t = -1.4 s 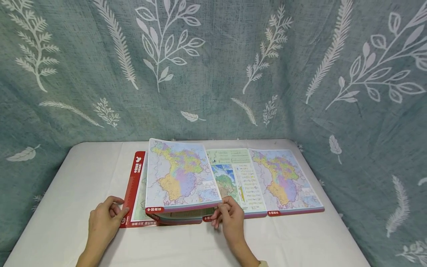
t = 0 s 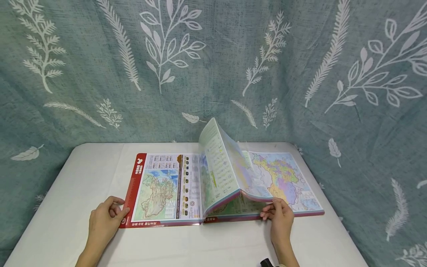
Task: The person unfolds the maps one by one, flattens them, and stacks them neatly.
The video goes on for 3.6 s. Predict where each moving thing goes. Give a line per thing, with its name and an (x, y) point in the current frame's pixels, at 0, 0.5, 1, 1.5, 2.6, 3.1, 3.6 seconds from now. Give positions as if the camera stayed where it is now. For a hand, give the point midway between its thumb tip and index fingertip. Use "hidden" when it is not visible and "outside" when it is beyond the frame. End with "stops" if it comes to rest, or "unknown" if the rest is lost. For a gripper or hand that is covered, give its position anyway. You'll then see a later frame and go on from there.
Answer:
colorful folding map with red border: (216, 177) (221, 179) (224, 180) (225, 182) (227, 185) stops
right hand: (275, 198) (288, 198) (298, 196) (309, 199) (321, 200) (324, 203) (326, 206)

